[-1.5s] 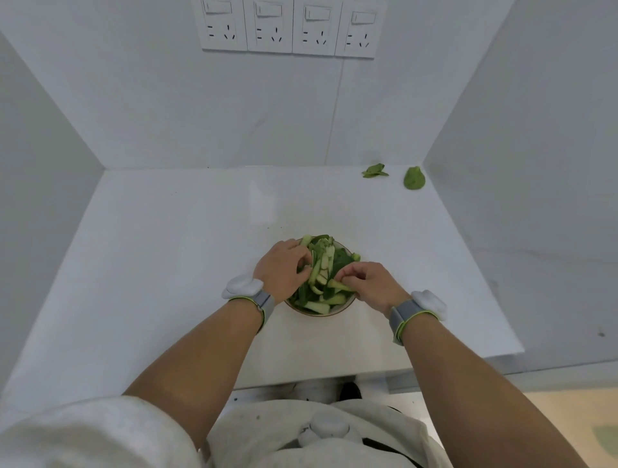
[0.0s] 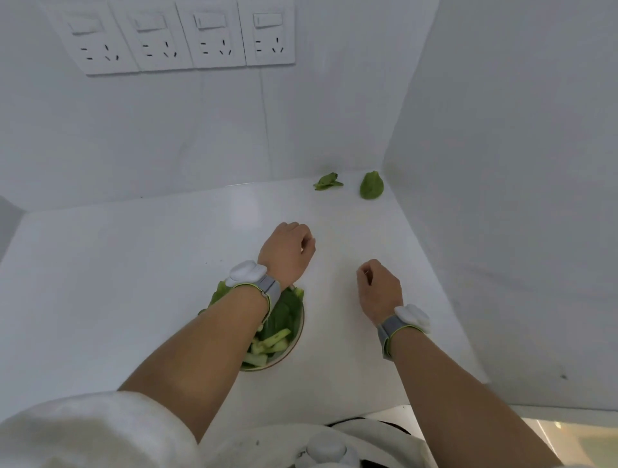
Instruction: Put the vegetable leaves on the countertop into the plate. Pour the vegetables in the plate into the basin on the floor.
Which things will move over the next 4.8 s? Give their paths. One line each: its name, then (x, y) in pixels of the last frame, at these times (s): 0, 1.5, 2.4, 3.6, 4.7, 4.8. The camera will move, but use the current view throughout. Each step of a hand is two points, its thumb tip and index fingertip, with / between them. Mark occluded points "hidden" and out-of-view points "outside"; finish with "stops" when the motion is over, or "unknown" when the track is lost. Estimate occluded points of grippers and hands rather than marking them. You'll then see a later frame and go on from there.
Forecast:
small curled green leaf: (327, 181) (332, 178) (286, 230) (224, 315) (237, 334) (241, 340)
broad flat green leaf: (372, 185) (374, 181) (310, 259) (273, 316) (279, 320) (285, 326)
white plate with brown rim: (255, 330) (255, 330) (255, 330) (255, 330) (264, 325) (269, 331)
left hand: (310, 238)/(306, 246) (324, 180)/(323, 183) (273, 234)/(278, 229) (230, 322)/(219, 318) (192, 312)/(215, 322) (200, 316)/(222, 324)
right hand: (362, 270)/(362, 279) (370, 196)/(372, 197) (321, 239)/(326, 243) (303, 293)/(305, 291) (287, 362)/(286, 349) (292, 368)/(291, 352)

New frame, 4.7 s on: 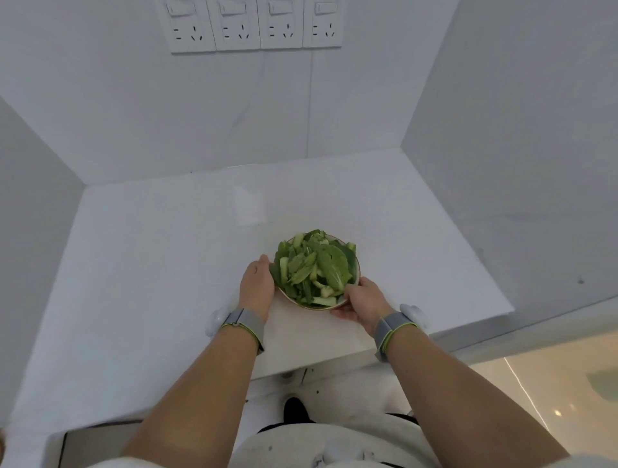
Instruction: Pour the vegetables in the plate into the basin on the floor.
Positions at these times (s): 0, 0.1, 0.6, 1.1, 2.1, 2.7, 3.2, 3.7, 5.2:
small curled green leaf: (300, 274) (305, 278) (393, 339) outside (435, 463) hidden hidden hidden hidden
broad flat green leaf: (332, 265) (339, 269) (430, 328) outside (457, 467) hidden hidden hidden hidden
white plate with brown rim: (317, 272) (323, 276) (406, 328) outside outside (446, 464) (449, 467) (467, 454) (439, 281)
pile of chopped green vegetables: (314, 268) (320, 272) (407, 324) outside outside (430, 440) stops
left hand: (261, 256)/(277, 268) (269, 258)/(285, 268) (367, 304)/(366, 319) (483, 433)/(470, 449) (430, 448)/(425, 460) (426, 454)/(418, 467) (426, 465)/outside (441, 459)/(446, 465) (412, 291)/(414, 292)
right hand: (345, 296)/(341, 287) (351, 300)/(346, 289) (441, 370)/(440, 352) outside outside outside outside outside (468, 311)/(471, 305)

